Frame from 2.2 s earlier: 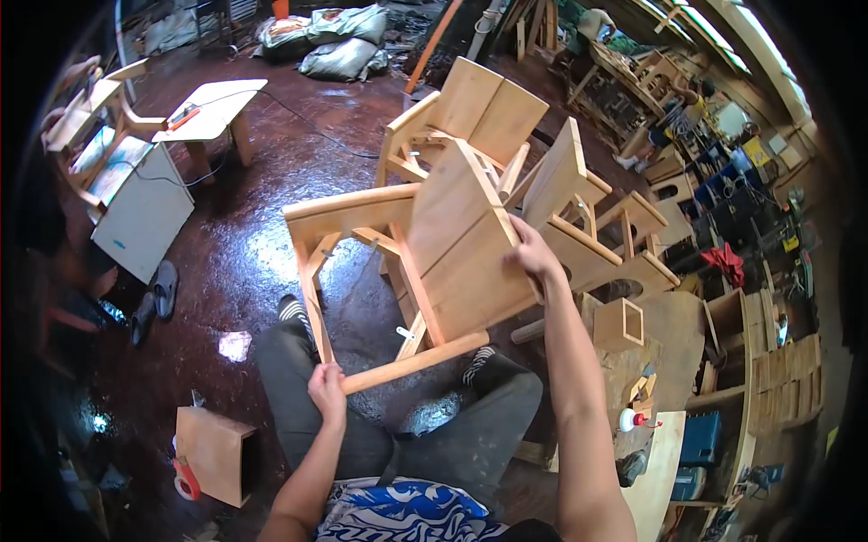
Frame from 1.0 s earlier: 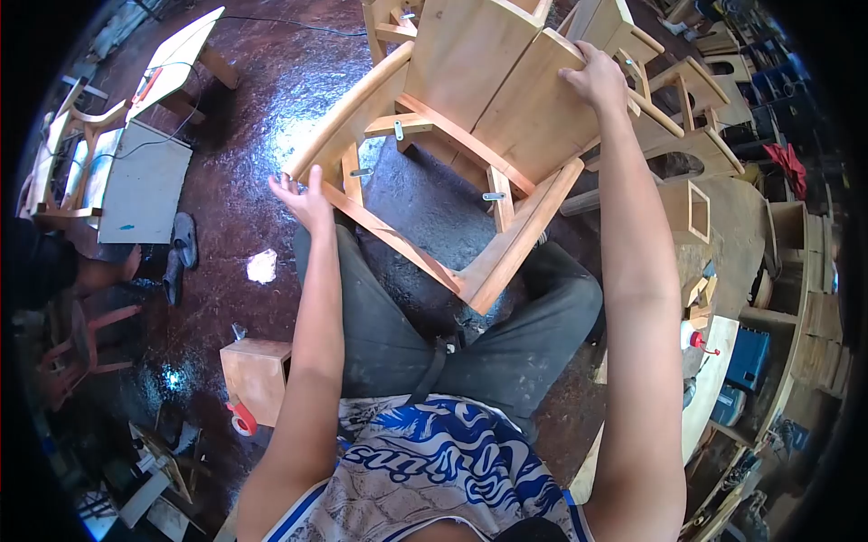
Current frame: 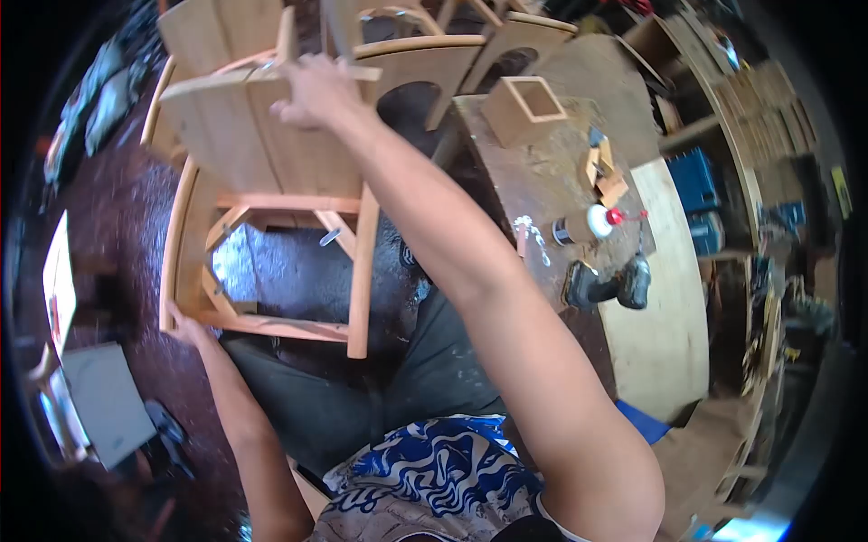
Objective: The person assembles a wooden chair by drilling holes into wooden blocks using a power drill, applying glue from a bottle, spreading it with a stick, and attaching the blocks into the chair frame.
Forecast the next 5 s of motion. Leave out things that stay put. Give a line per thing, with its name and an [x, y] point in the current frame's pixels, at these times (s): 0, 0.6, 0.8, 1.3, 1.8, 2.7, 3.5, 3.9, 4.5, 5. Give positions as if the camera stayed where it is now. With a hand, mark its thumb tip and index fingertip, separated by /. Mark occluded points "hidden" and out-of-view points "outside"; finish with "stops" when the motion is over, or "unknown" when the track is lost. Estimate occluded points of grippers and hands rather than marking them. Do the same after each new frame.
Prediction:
angled wooden block with metal tab: [614, 194] [614, 194] [614, 194] [624, 208] [565, 359] [500, 354] [493, 352] [493, 352] [493, 361] [491, 359]
left hand: [170, 299]/[165, 310] [327, 250]/[318, 239] [381, 224]/[378, 215] [409, 261]/[409, 257] [540, 347]/[542, 317] [489, 367]/[481, 350] [482, 363]/[472, 350] [484, 364]/[474, 349] [484, 373]/[477, 356] [483, 374]/[470, 354]
right hand: [280, 105]/[292, 71] [610, 317]/[609, 317] [623, 244]/[631, 230] [635, 222]/[636, 217] [590, 383]/[590, 381] [600, 244]/[600, 244] [589, 250]/[590, 253] [613, 292]/[610, 292] [561, 252]/[564, 253] [667, 220]/[664, 214]

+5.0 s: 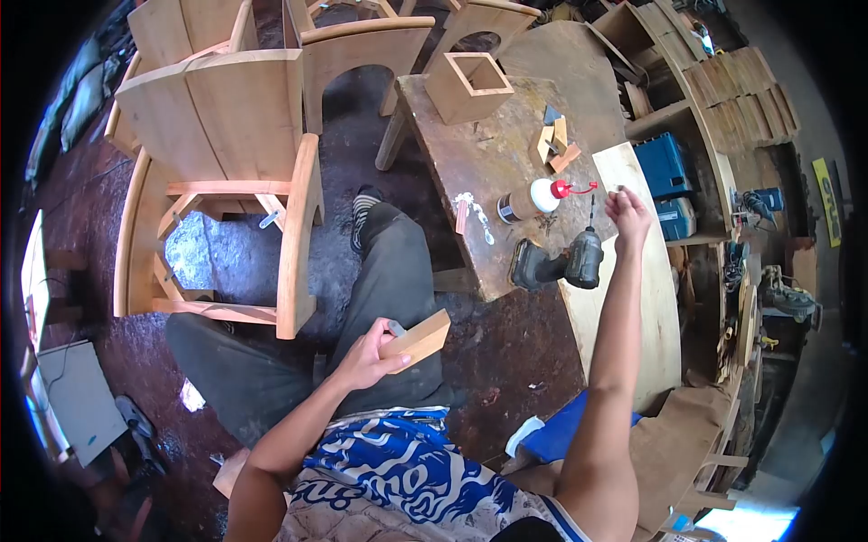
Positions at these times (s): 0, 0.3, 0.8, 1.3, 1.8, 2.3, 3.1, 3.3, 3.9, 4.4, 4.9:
angled wooden block with metal tab: [416, 340] [445, 300] [459, 268] stops
cordless power drill: [560, 263] [560, 263] [560, 263] [561, 264] [578, 294] [568, 311] [556, 291] [556, 289] [555, 280] [551, 272] [545, 270]
left hand: [408, 357]/[397, 336] [438, 321]/[425, 293] [456, 284]/[442, 258] [457, 277]/[442, 258] [456, 283]/[443, 267] [452, 284]/[440, 270] [447, 283]/[441, 270] [445, 283]/[441, 269] [450, 284]/[440, 270] [442, 284]/[442, 270] [450, 282]/[442, 269]
right hand: [621, 192]/[619, 187] [601, 187]/[596, 187] [598, 187]/[589, 186] [574, 262]/[572, 249] [568, 289]/[578, 285] [563, 325]/[562, 299] [554, 304]/[548, 282] [554, 305]/[546, 282] [555, 296]/[544, 269] [552, 291]/[540, 264] [549, 285]/[539, 261]

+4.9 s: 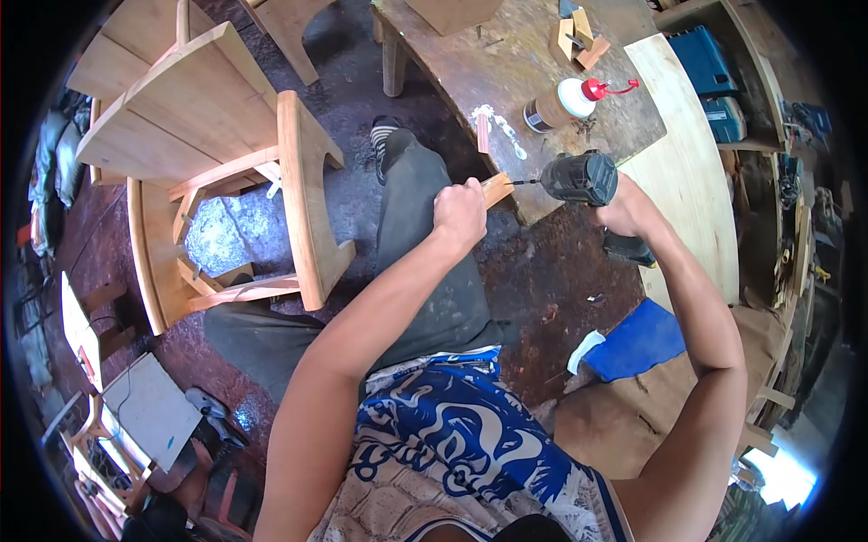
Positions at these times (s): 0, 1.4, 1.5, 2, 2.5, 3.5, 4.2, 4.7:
angled wooden block with metal tab: [494, 191] [491, 192] [491, 192] [490, 190] [491, 192] [493, 188] [453, 188] [459, 217]
cordless power drill: [589, 192] [573, 190] [577, 189] [572, 189] [570, 191] [635, 209] [616, 176] [615, 177]
left hand: [480, 212]/[468, 198] [479, 214]/[465, 197] [479, 212]/[465, 195] [478, 212]/[465, 196] [480, 214]/[465, 197] [483, 209]/[462, 180] [452, 208]/[445, 164] [455, 249]/[455, 184]
right hand: [594, 210]/[580, 180] [583, 206]/[572, 188] [577, 209]/[567, 185] [564, 210]/[557, 180] [564, 211]/[562, 185] [623, 227]/[621, 200] [611, 158]/[616, 163] [565, 176]/[565, 171]

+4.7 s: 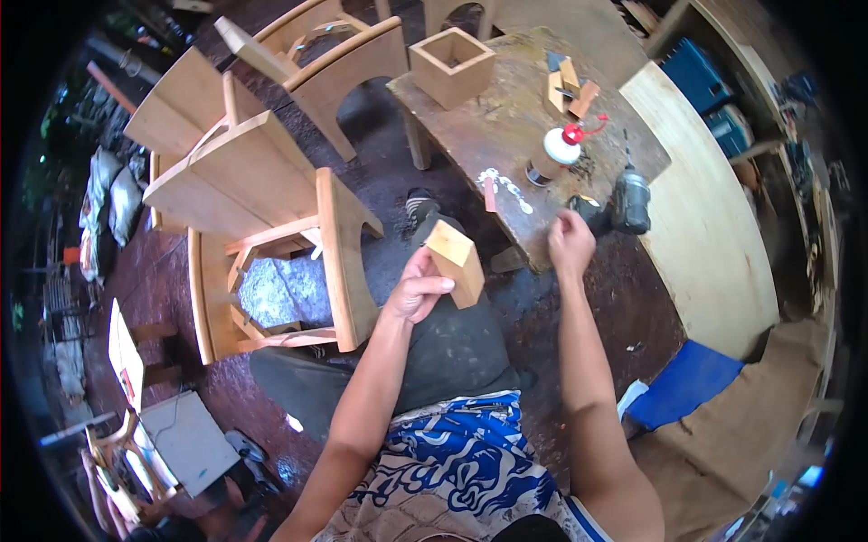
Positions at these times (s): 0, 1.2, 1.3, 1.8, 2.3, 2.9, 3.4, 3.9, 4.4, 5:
angled wooden block with metal tab: [456, 263] [407, 305] [405, 302] [420, 291] [498, 252] stops
cordless power drill: [616, 209] [616, 209] [616, 209] [616, 209] [616, 209] [616, 209] [611, 213] [641, 283] [604, 272] [596, 263]
left hand: [451, 289]/[453, 237] [395, 322]/[381, 302] [390, 317]/[385, 301] [397, 295]/[414, 305] [489, 246]/[499, 262] [489, 238]/[492, 253] [488, 240]/[488, 240] [486, 271]/[479, 245] [486, 269]/[476, 254] [486, 271]/[477, 254]
right hand: [561, 221]/[562, 216] [641, 167]/[635, 143] [680, 138]/[679, 124] [630, 118]/[624, 116] [630, 125]/[622, 125] [636, 147]/[625, 148] [593, 209]/[609, 199] [624, 286]/[635, 272] [600, 289]/[596, 261] [594, 281]/[588, 257]

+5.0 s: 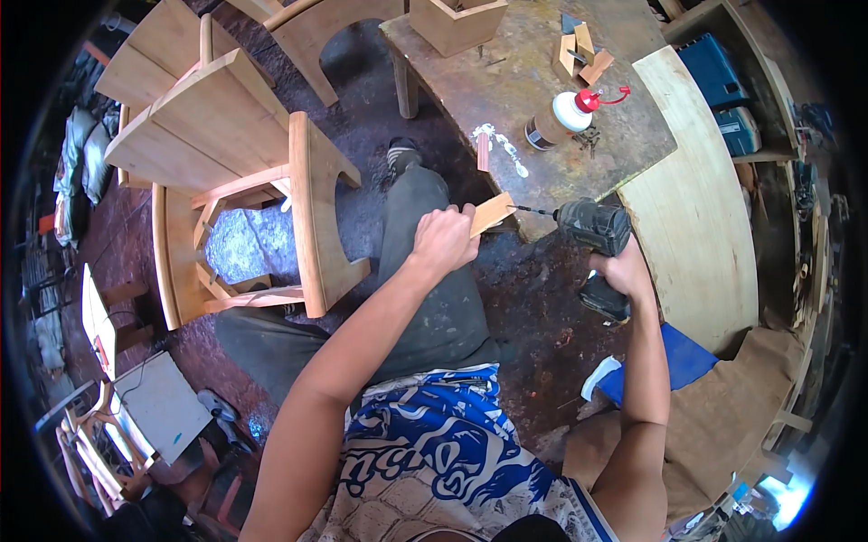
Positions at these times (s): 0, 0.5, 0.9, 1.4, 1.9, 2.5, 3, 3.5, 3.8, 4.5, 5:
cordless power drill: [597, 244] [596, 241] [592, 231] [583, 218] [584, 204] [579, 205] [577, 205] [578, 208] [577, 209] stops
right hand: [593, 263]/[589, 235] [592, 261]/[587, 231] [591, 249]/[583, 218] [589, 232]/[580, 211] [590, 228]/[579, 197] [591, 223]/[574, 201] [589, 228]/[581, 210] [588, 227]/[580, 209] [591, 228]/[581, 210] [583, 232]/[584, 207] [587, 226]/[583, 200]

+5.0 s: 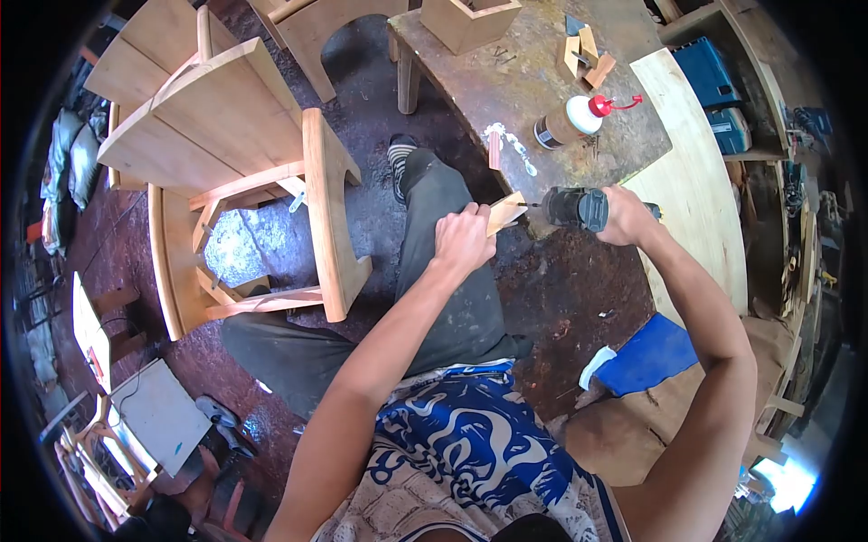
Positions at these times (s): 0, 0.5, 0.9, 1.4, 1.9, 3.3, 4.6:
angled wooden block with metal tab: [505, 213] [505, 214] [504, 215] [504, 214] [504, 215] [503, 212] [389, 283]
cordless power drill: [583, 209] [578, 207] [579, 207] [580, 209] [584, 214] [620, 222] [629, 188]
left hand: [489, 234]/[484, 217] [488, 236]/[482, 219] [486, 237]/[481, 222] [489, 239]/[482, 223] [491, 238]/[482, 222] [494, 237]/[479, 214] [385, 315]/[379, 276]
right hand: [598, 225]/[594, 201] [595, 222]/[594, 200] [580, 235]/[593, 213] [577, 232]/[579, 208] [574, 229]/[576, 208] [600, 224]/[603, 227] [625, 172]/[625, 180]

